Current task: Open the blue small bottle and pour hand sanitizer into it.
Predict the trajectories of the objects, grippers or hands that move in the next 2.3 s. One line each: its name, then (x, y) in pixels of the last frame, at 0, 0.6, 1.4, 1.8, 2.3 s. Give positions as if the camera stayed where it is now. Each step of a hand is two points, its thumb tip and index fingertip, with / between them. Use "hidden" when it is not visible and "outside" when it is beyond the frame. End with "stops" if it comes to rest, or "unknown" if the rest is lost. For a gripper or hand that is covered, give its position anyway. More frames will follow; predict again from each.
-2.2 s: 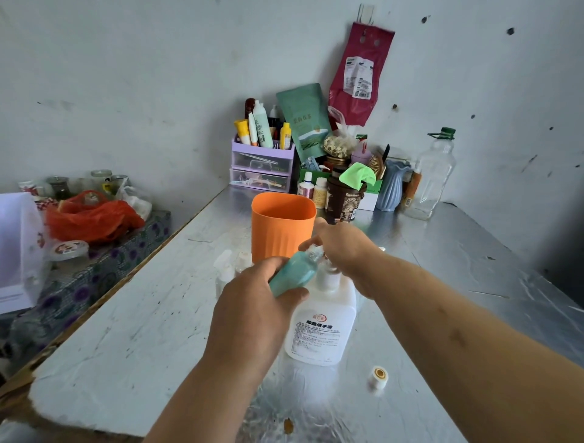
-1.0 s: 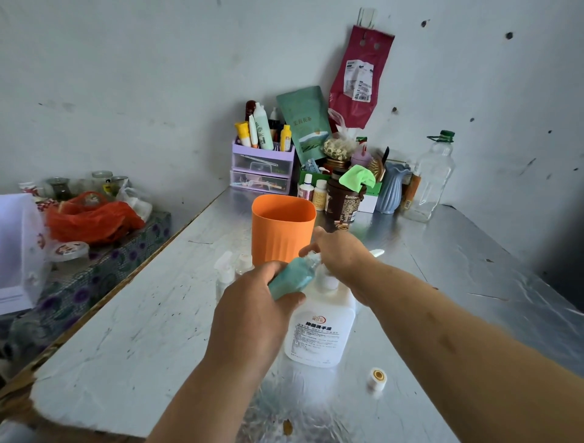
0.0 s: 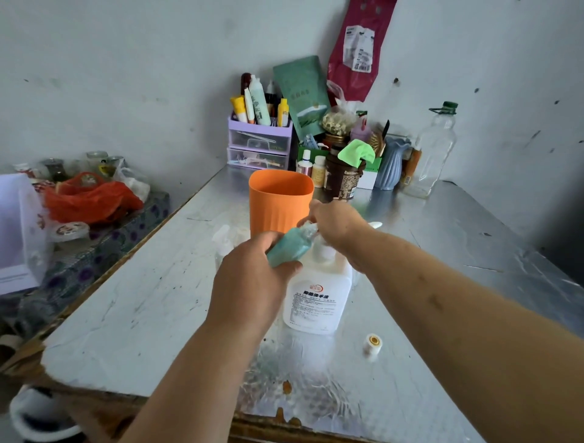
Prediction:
right hand: (322, 213)/(312, 218) (318, 201)/(310, 209) (319, 190)/(301, 219) (320, 202)/(313, 213) (317, 204)/(310, 209)

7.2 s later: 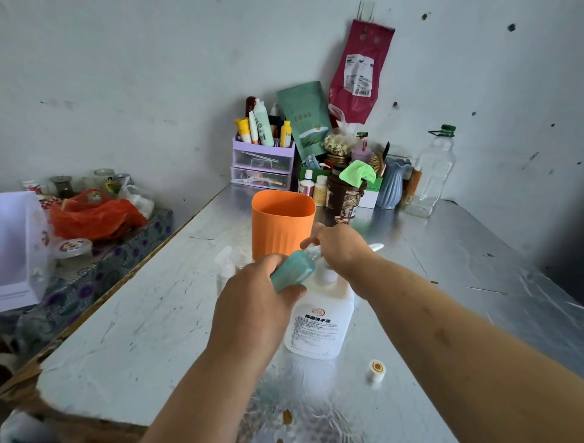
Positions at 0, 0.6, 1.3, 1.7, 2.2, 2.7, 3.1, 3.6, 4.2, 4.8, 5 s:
right hand: (323, 234)/(314, 243) (323, 231)/(315, 237) (320, 222)/(310, 238) (326, 231)/(316, 236) (323, 236)/(314, 244) (324, 230)/(318, 238) (321, 236)/(312, 244) (324, 229)/(318, 236) (320, 236)/(312, 244) stops

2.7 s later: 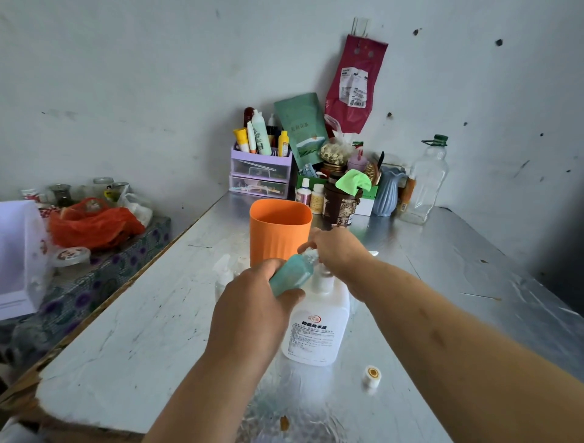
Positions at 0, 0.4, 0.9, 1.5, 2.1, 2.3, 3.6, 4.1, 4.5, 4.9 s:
small blue bottle: (291, 275) (291, 278) (291, 273) (290, 280) (292, 274) (290, 276) (284, 278) (270, 312) (293, 372) (296, 377)
small white cap with gold top: (371, 377) (371, 377) (371, 377) (371, 377) (371, 377) (371, 377) (371, 377) (371, 377) (371, 377) (343, 371)
left hand: (304, 285)/(291, 259) (303, 288)/(291, 262) (305, 283)/(292, 259) (302, 289)/(289, 262) (304, 284)/(293, 260) (303, 286)/(291, 262) (295, 284)/(286, 263) (280, 329)/(277, 308) (302, 390)/(295, 352) (308, 396)/(299, 358)
right hand: (320, 238)/(314, 246) (317, 244)/(309, 252) (320, 238)/(315, 244) (317, 244)/(309, 252) (318, 240)/(311, 245) (317, 242)/(310, 249) (357, 179)/(317, 210) (389, 268)/(366, 275) (373, 351)/(374, 341) (355, 371)/(349, 355)

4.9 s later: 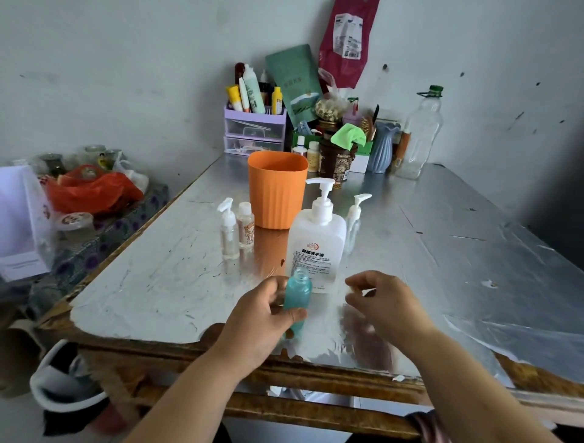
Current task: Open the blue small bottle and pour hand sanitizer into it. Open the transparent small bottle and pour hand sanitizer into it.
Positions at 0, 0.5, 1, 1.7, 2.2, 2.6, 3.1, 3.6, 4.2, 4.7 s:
small blue bottle: (297, 297) (292, 297) (292, 300) (290, 299) (290, 299) (289, 298) (290, 300) (248, 270) (245, 239) (245, 238)
small white cap with gold top: (339, 287) (297, 273) (299, 271) (296, 273) (295, 272) (294, 272) (293, 273) (243, 251) (243, 220) (244, 218)
large white hand sanitizer pump bottle: (315, 249) (315, 249) (315, 249) (315, 249) (315, 249) (315, 249) (315, 249) (315, 249) (314, 240) (313, 237)
left hand: (308, 310)/(299, 283) (306, 309)/(299, 287) (306, 310)/(300, 282) (306, 308)/(295, 279) (306, 307)/(293, 277) (305, 307)/(292, 277) (303, 308)/(293, 283) (259, 268)/(241, 258) (251, 246)/(227, 242) (260, 247)/(253, 246)
right hand: (349, 292)/(344, 280) (295, 275)/(282, 265) (285, 280)/(285, 254) (288, 276)/(293, 264) (283, 278)/(287, 260) (286, 279)/(286, 265) (284, 279)/(294, 270) (326, 258)/(346, 247) (301, 270)/(323, 250) (348, 236)/(367, 218)

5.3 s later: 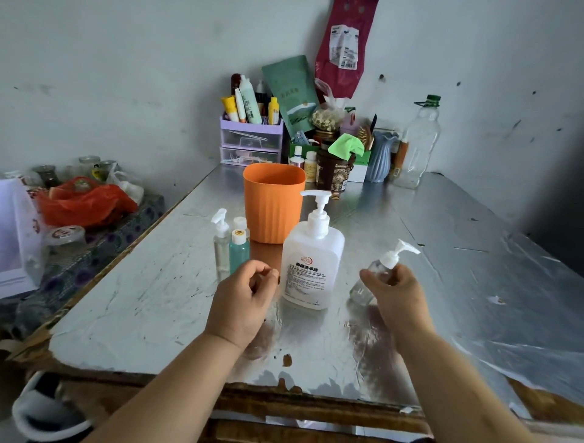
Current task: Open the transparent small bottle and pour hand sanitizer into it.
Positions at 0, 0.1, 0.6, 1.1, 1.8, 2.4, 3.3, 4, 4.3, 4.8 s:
small transparent bottle: (369, 284) (366, 296) (309, 329) (307, 327) (307, 326) (306, 326) (306, 322) (305, 318) (306, 312) (303, 307)
small white pump head with tube: (396, 253) (391, 261) (329, 283) (319, 280) (320, 283) (323, 280) (322, 274) (404, 251) (408, 283) (374, 305)
left hand: (276, 272)/(273, 276) (289, 284)/(284, 290) (320, 334)/(318, 306) (318, 330)/(320, 297) (319, 331)/(318, 295) (318, 332)/(315, 300) (316, 329)/(306, 311) (314, 329)/(309, 300) (314, 330)/(308, 295) (313, 323)/(307, 295)
right hand: (363, 269)/(375, 278) (355, 281)/(369, 288) (299, 295)/(321, 287) (297, 294)/(315, 277) (304, 296)/(318, 266) (302, 291)/(325, 269) (308, 284)/(317, 258) (397, 243)/(408, 233) (399, 269)/(410, 277) (375, 281)/(383, 281)

